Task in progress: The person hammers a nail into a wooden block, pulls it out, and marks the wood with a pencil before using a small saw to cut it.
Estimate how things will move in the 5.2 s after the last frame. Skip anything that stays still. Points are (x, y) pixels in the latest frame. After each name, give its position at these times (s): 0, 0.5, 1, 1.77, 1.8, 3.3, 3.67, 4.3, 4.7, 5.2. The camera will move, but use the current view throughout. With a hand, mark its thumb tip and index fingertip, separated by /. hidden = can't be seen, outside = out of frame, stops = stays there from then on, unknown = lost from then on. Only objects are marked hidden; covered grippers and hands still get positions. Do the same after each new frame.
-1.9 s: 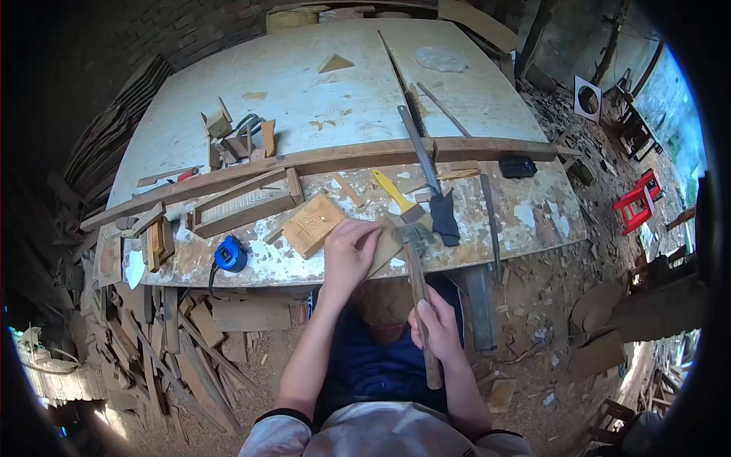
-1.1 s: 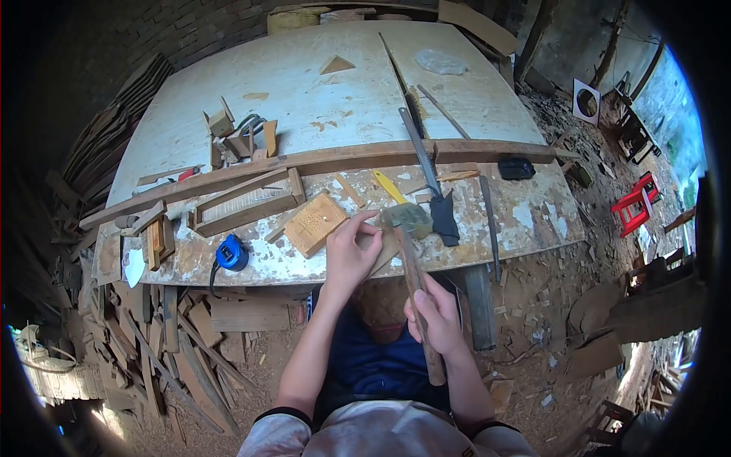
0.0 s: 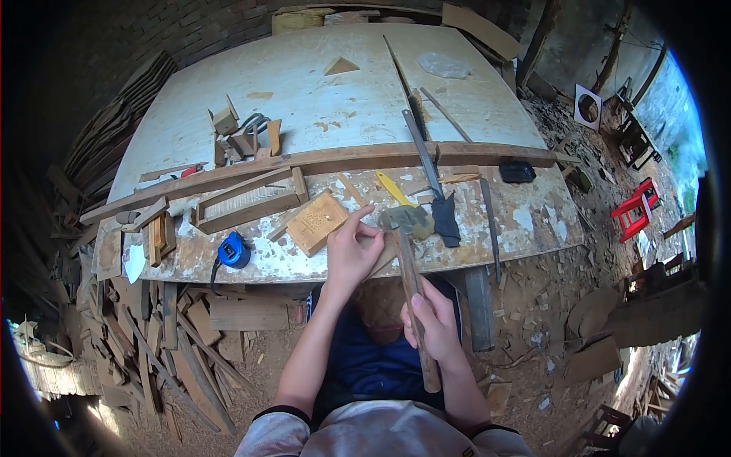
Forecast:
claw hammer with wooden handle: (412, 287) (411, 288) (411, 288) (410, 288) (411, 288) (429, 283) (422, 287) (411, 290) (423, 295) (421, 295)
left hand: (378, 235)/(372, 209) (379, 235)/(373, 210) (380, 236)/(374, 210) (380, 238)/(372, 209) (381, 238)/(372, 210) (368, 274)/(366, 262) (367, 274)/(365, 263) (368, 275)/(365, 265) (378, 243)/(372, 233) (388, 232)/(379, 229)
right hand: (415, 293)/(401, 273) (408, 293)/(399, 270) (408, 292)/(398, 270) (412, 289)/(398, 275) (412, 289)/(398, 275) (424, 307)/(416, 275) (417, 305)/(410, 274) (412, 298)/(400, 277) (425, 299)/(412, 284) (421, 302)/(412, 286)

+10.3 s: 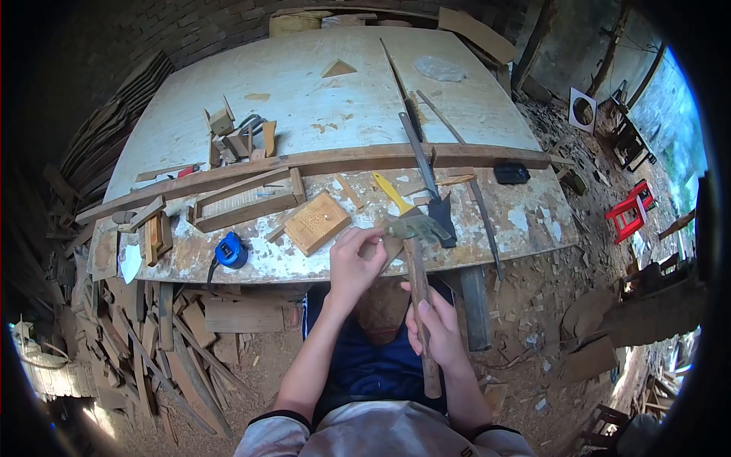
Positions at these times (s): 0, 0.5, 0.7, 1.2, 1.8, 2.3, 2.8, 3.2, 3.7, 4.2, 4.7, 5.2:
claw hammer with wooden handle: (419, 291) (408, 296) (405, 295) (405, 295) (410, 295) (410, 295) (413, 293) (428, 295) (430, 290) (418, 294) (422, 299) (434, 300)
left hand: (379, 244)/(380, 230) (379, 247)/(373, 218) (379, 246)/(374, 218) (378, 246)/(374, 218) (379, 246)/(374, 218) (379, 246)/(374, 217) (379, 245)/(374, 217) (380, 263)/(367, 236) (372, 276)/(361, 256) stops
right hand: (418, 299)/(403, 284) (403, 303)/(391, 286) (402, 302)/(391, 285) (399, 304)/(391, 292) (404, 303)/(394, 286) (405, 303)/(395, 285) (408, 304)/(396, 286) (420, 322)/(407, 290) (427, 310)/(411, 285) (426, 298)/(409, 287) (418, 312)/(407, 290) (423, 323)/(410, 291)

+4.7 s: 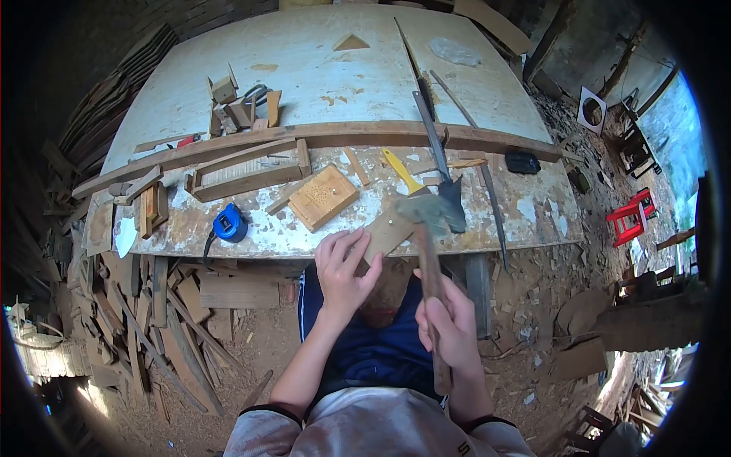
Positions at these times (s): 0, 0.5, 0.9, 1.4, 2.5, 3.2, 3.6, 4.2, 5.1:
small metal nail: (391, 223) (391, 223) (391, 223) (391, 223) (378, 196) (391, 216) (398, 227) (399, 214) (400, 215)
left hand: (376, 257)/(369, 236) (375, 257)/(368, 236) (375, 256)/(370, 236) (396, 225)/(385, 215) (376, 204)/(377, 198) (377, 224)/(370, 223) (391, 226)/(389, 221) (391, 215)/(394, 209) (389, 220)/(395, 213)
right hand: (427, 298)/(416, 273) (433, 310)/(419, 275) (419, 303)/(410, 283) (433, 290)/(420, 274) (420, 286)/(413, 270) stops

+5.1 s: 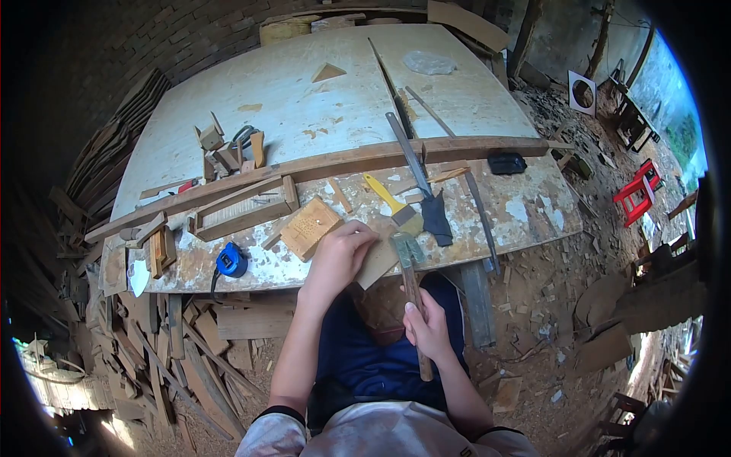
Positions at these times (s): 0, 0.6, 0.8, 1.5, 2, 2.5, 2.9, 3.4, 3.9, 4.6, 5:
left hand: (370, 243)/(375, 236) (378, 244)/(380, 239) (376, 244)/(376, 238) (374, 243)/(373, 237) (374, 245)/(374, 239) (374, 247)/(370, 228) (372, 246)/(367, 226) (373, 248)/(365, 217) stops
right hand: (405, 304)/(401, 299) (404, 304)/(399, 294) (404, 304)/(399, 292) (404, 305)/(399, 290) (404, 304)/(399, 289) (402, 307)/(393, 288) stops

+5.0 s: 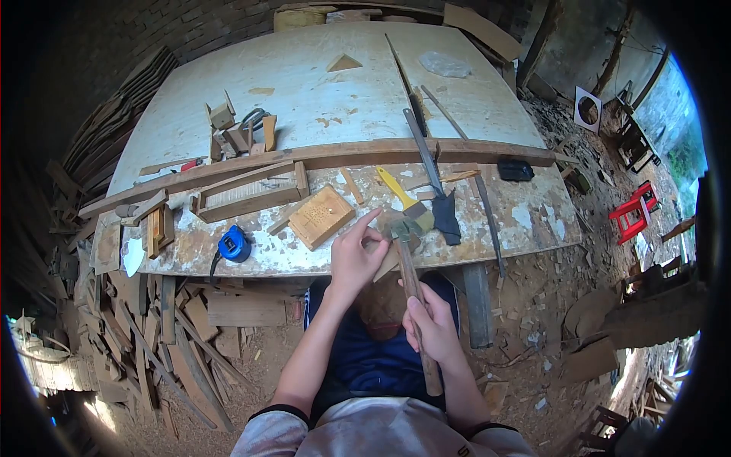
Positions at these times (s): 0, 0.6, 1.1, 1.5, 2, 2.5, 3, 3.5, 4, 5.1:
claw hammer with wooden handle: (413, 292) (414, 291) (436, 285) (432, 287) (447, 290) (418, 290) (427, 295) (435, 302) (413, 294) (431, 293)
left hand: (384, 240)/(380, 210) (386, 242)/(378, 206) (392, 269)/(365, 219) (390, 267)/(353, 213) (391, 266)/(354, 212) (391, 267)/(353, 213) (391, 267)/(355, 214) (390, 268)/(354, 215) (391, 268)/(355, 216) (392, 252)/(376, 215)
right hand: (411, 299)/(400, 282) (413, 296)/(401, 279) (433, 305)/(416, 278) (431, 307)/(413, 282) (439, 312)/(422, 282) (416, 302)/(407, 283) (426, 308)/(411, 287) (422, 328)/(412, 295) (417, 303)/(405, 287) (429, 300)/(417, 282)

